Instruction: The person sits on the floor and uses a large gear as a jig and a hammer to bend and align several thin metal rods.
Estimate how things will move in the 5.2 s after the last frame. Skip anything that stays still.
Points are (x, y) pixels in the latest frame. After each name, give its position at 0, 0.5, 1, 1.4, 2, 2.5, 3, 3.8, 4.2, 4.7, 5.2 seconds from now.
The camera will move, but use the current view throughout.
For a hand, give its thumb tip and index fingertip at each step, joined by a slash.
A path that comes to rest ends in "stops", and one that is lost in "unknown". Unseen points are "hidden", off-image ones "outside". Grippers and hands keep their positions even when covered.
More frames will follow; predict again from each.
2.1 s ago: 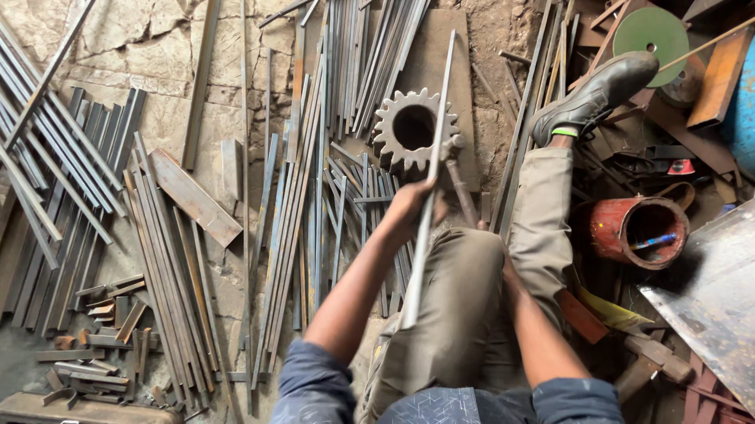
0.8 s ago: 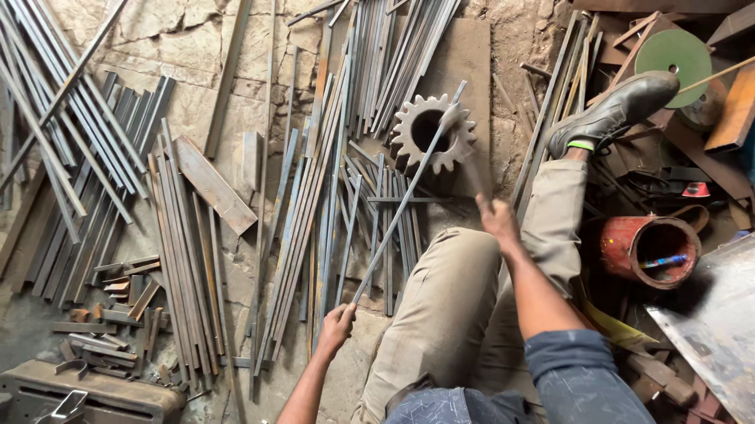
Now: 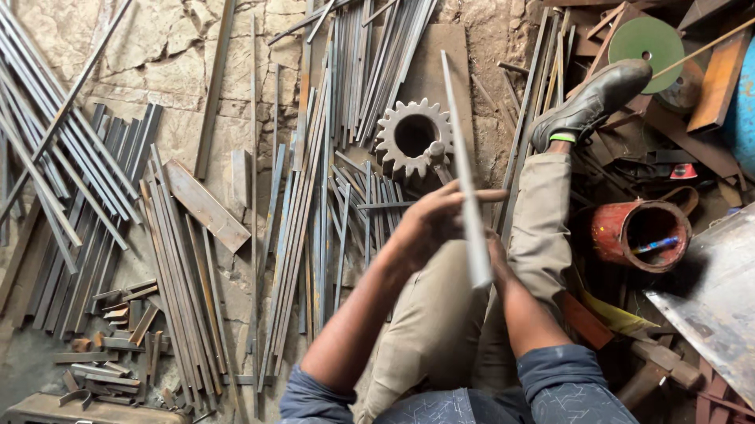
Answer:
hammer with wooden handle: (446, 177) (454, 186) (453, 190) (474, 188) (475, 143) (470, 190) (463, 186) (471, 188) (531, 135) (479, 153) (460, 192)
thin square metal rod: (461, 159) (504, 147) (503, 143) (422, 193) (427, 162) (428, 181) (489, 129) (431, 184) (402, 212) (385, 266) (428, 198)
left hand: (463, 196)/(484, 184) (512, 183)/(537, 195) (502, 165)/(537, 187) (413, 245)/(414, 270) (401, 251)/(392, 254) (414, 230)/(422, 250) (507, 188)/(537, 199) (437, 194)/(439, 204) (382, 279)/(384, 290) (360, 338)/(367, 346) (431, 214)/(440, 222)
right hand: (468, 227)/(464, 242) (477, 228)/(469, 237) (479, 230)/(472, 240) (488, 231)/(488, 249) (482, 186)/(480, 198) (483, 222)/(485, 241) (529, 218)/(508, 226) (489, 226)/(485, 252) (523, 195)/(506, 200) (476, 197)/(479, 211) (476, 223)/(481, 234)

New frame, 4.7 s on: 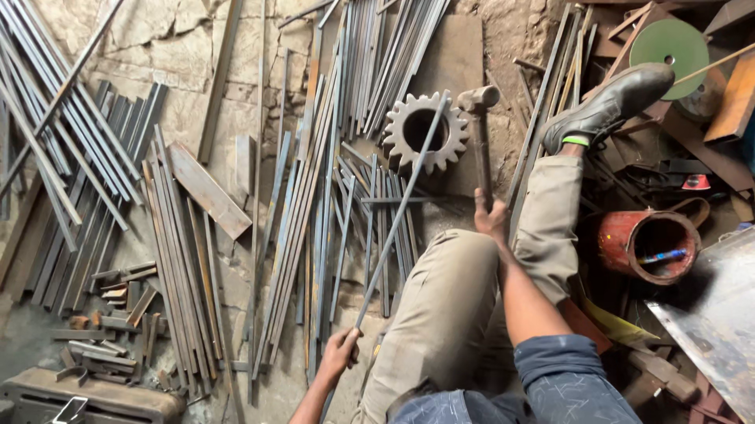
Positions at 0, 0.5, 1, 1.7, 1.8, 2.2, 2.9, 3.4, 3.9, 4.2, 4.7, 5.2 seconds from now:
hammer with wooden handle: (481, 147) (461, 187) (461, 180) (459, 183) (461, 183) (456, 156) (503, 137) (551, 81) (474, 135) (456, 179) (453, 175) (461, 184)
thin square metal rod: (383, 259) (427, 193) (502, 150) (507, 146) (507, 148) (479, 163) (389, 230) (371, 261) (365, 250) (399, 190) (484, 135) (529, 130)
left hand: (356, 331)/(363, 339) (430, 210)/(439, 217) (512, 199)/(542, 206) (513, 176)/(539, 216) (511, 173)/(536, 208) (459, 168)/(501, 190) (368, 279)/(362, 279) (341, 322)/(335, 322) (330, 326)/(323, 319) (378, 265)/(366, 249) (486, 210)/(506, 183) (540, 192)/(558, 225)
right hand: (478, 191)/(480, 206) (476, 219)/(481, 230) (515, 221)/(499, 226) (503, 223)/(488, 236) (502, 224)/(488, 237) (484, 221)/(475, 240) (503, 193)/(491, 196) (542, 147)/(528, 154) (475, 178)/(478, 191) (465, 217)/(472, 226) (475, 222)/(475, 233) (499, 233)/(490, 243)

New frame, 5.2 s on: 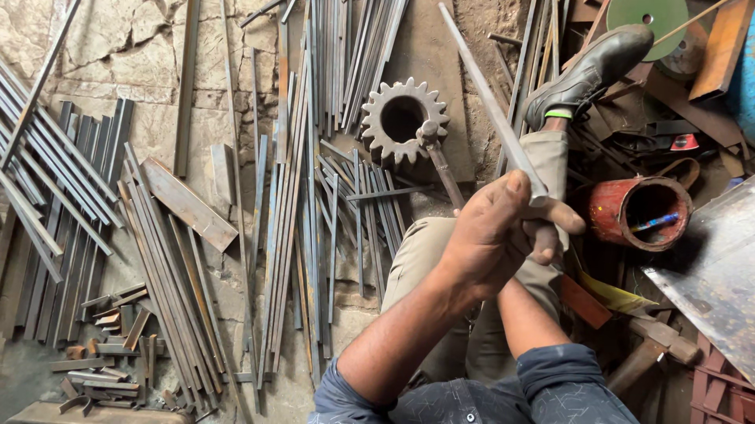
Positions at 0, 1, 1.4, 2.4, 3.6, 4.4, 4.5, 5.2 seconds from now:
hammer with wooden handle: (445, 173) (437, 174) (461, 158) (441, 176) (438, 177) (455, 155) (469, 135) (457, 156)
thin square metal rod: (495, 112) (466, 113) (393, 160) (387, 191) (470, 126) (387, 190) (385, 216) (390, 219)
left hand: (512, 175)/(535, 206) (475, 170)/(515, 187) (381, 210)/(379, 211) (372, 247)/(375, 255) (492, 190)/(519, 197) (362, 281)/(357, 274) (357, 303)/(351, 291) (349, 331)/(338, 322)
right hand: (487, 219)/(480, 230) (472, 207)/(466, 225) (475, 199)/(470, 220) (462, 207)/(468, 224) (466, 217)/(464, 228) (468, 195)/(464, 216) (478, 185)/(474, 207) (462, 194)/(468, 203)

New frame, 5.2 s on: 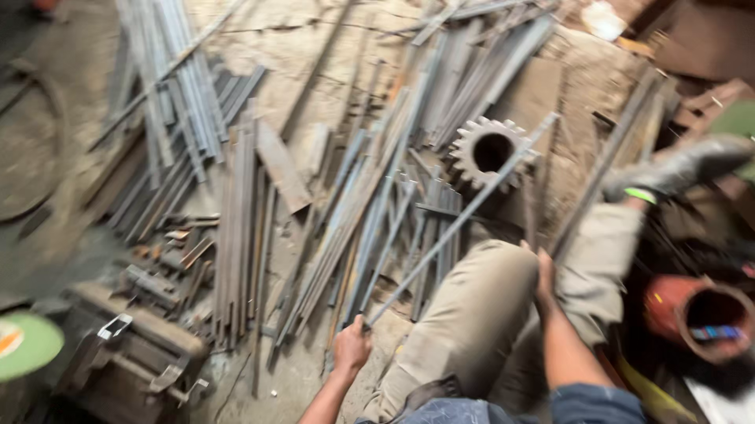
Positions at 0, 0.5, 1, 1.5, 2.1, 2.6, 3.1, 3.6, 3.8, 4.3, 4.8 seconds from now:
hammer with wooden handle: (530, 206) (534, 219) (524, 241) (548, 227) (545, 226) (552, 247) (560, 250) (548, 241) (541, 239) (534, 235) (533, 238)
thin square metal rod: (442, 241) (391, 255) (127, 104) (169, 54) stops
thin square metal rod: (391, 180) (391, 180) (391, 180) (391, 180) (391, 180) (391, 180) (380, 183) (381, 184) (409, 174) (459, 155) (512, 176)
left hand: (369, 330)/(361, 317) (379, 307)/(369, 314) (183, 174)/(125, 167) (335, 171)/(314, 160) (404, 185)/(389, 169) (399, 222)/(386, 206) (356, 256)/(347, 248) (345, 261)/(340, 260) (363, 265)/(357, 262) (406, 230)/(405, 228) (459, 244)/(464, 247)
right hand: (523, 243)/(524, 254) (527, 257)/(522, 256) (511, 267)/(512, 261) (540, 224)/(558, 223) (552, 225)/(554, 225) (577, 234)/(584, 234) (592, 245)/(594, 243) (555, 235)/(563, 232) (554, 234)/(562, 232) (544, 240)/(549, 235) (538, 241)/(544, 237)

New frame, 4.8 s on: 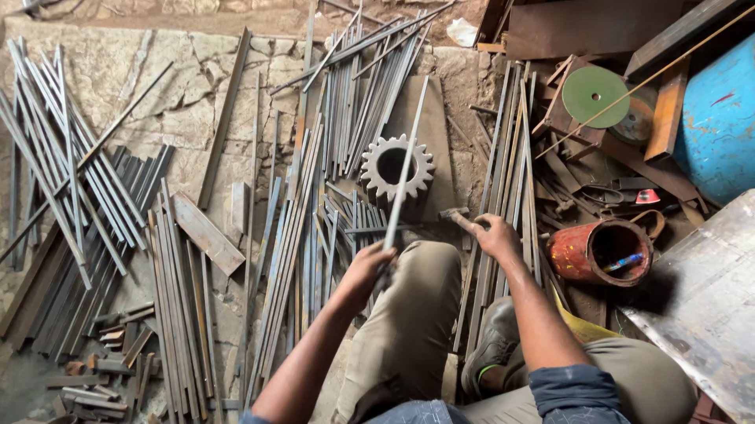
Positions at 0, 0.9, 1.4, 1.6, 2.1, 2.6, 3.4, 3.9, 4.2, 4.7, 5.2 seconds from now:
hammer with wooden handle: (467, 225) (471, 236) (472, 241) (471, 236) (538, 141) (464, 158) (443, 209) (440, 201) (439, 203) (486, 177) (452, 190)
thin square metal rod: (403, 177) (449, 129) (417, 172) (403, 183) (412, 172) (419, 162) (391, 182) (438, 140) (428, 134) (408, 183) (400, 203)
left hand: (394, 249)/(401, 250) (475, 180)/(506, 178) (419, 249)/(420, 269) (387, 275)/(393, 290) (398, 247)/(402, 258) (396, 243)/(398, 253) (378, 268)/(379, 282) (461, 182)/(487, 191) (461, 179)/(486, 193) (394, 259)/(399, 268) (377, 286)/(383, 293)
right hand: (472, 227)/(477, 221) (482, 234)/(489, 219) (480, 273)/(480, 279) (483, 272)/(474, 274) (500, 205)/(491, 194) (477, 206)/(473, 213) (459, 245)/(464, 253) (485, 247)/(478, 239) (469, 263)/(466, 271) (496, 229)/(488, 245) (458, 225)/(466, 235)

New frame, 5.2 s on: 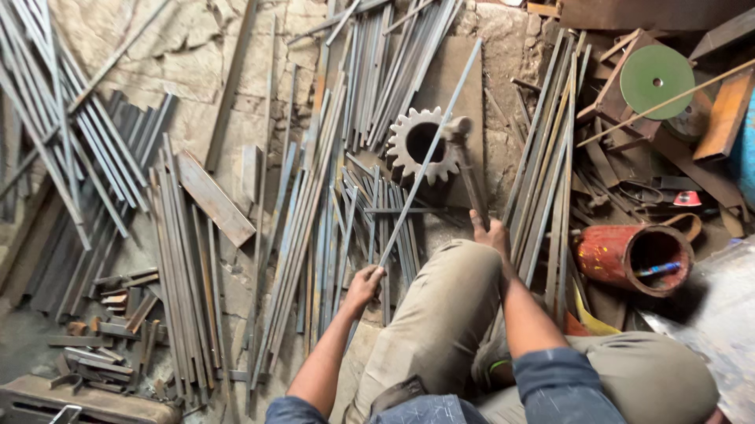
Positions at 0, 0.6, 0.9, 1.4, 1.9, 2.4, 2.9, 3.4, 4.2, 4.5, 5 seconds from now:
hammer with wooden handle: (467, 173) (455, 189) (459, 193) (459, 194) (483, 188) (514, 147) (471, 194) (456, 184) (472, 203) (494, 162) (466, 163)
thin square metal rod: (415, 188) (472, 176) (511, 166) (517, 159) (419, 203) (435, 165) (416, 183) (480, 150) (431, 190) (415, 183) (369, 255)
left hand: (382, 269)/(387, 275) (469, 213)/(481, 202) (517, 203)/(548, 188) (518, 187)/(545, 204) (406, 248)/(409, 267) (404, 242)/(403, 251) (395, 243)/(394, 256) (484, 172)/(504, 189) (431, 177)/(442, 182) (392, 239)/(390, 234) (346, 305)/(341, 293)
right hand: (472, 212)/(478, 221) (478, 235)/(471, 253) (496, 233)/(483, 242) (501, 236)/(485, 240) (493, 227)/(483, 240) (512, 202)/(492, 198) (481, 229)/(484, 250) (493, 241)/(488, 235) (494, 241)/(486, 264) (503, 214)/(494, 233) (468, 202)/(473, 213)

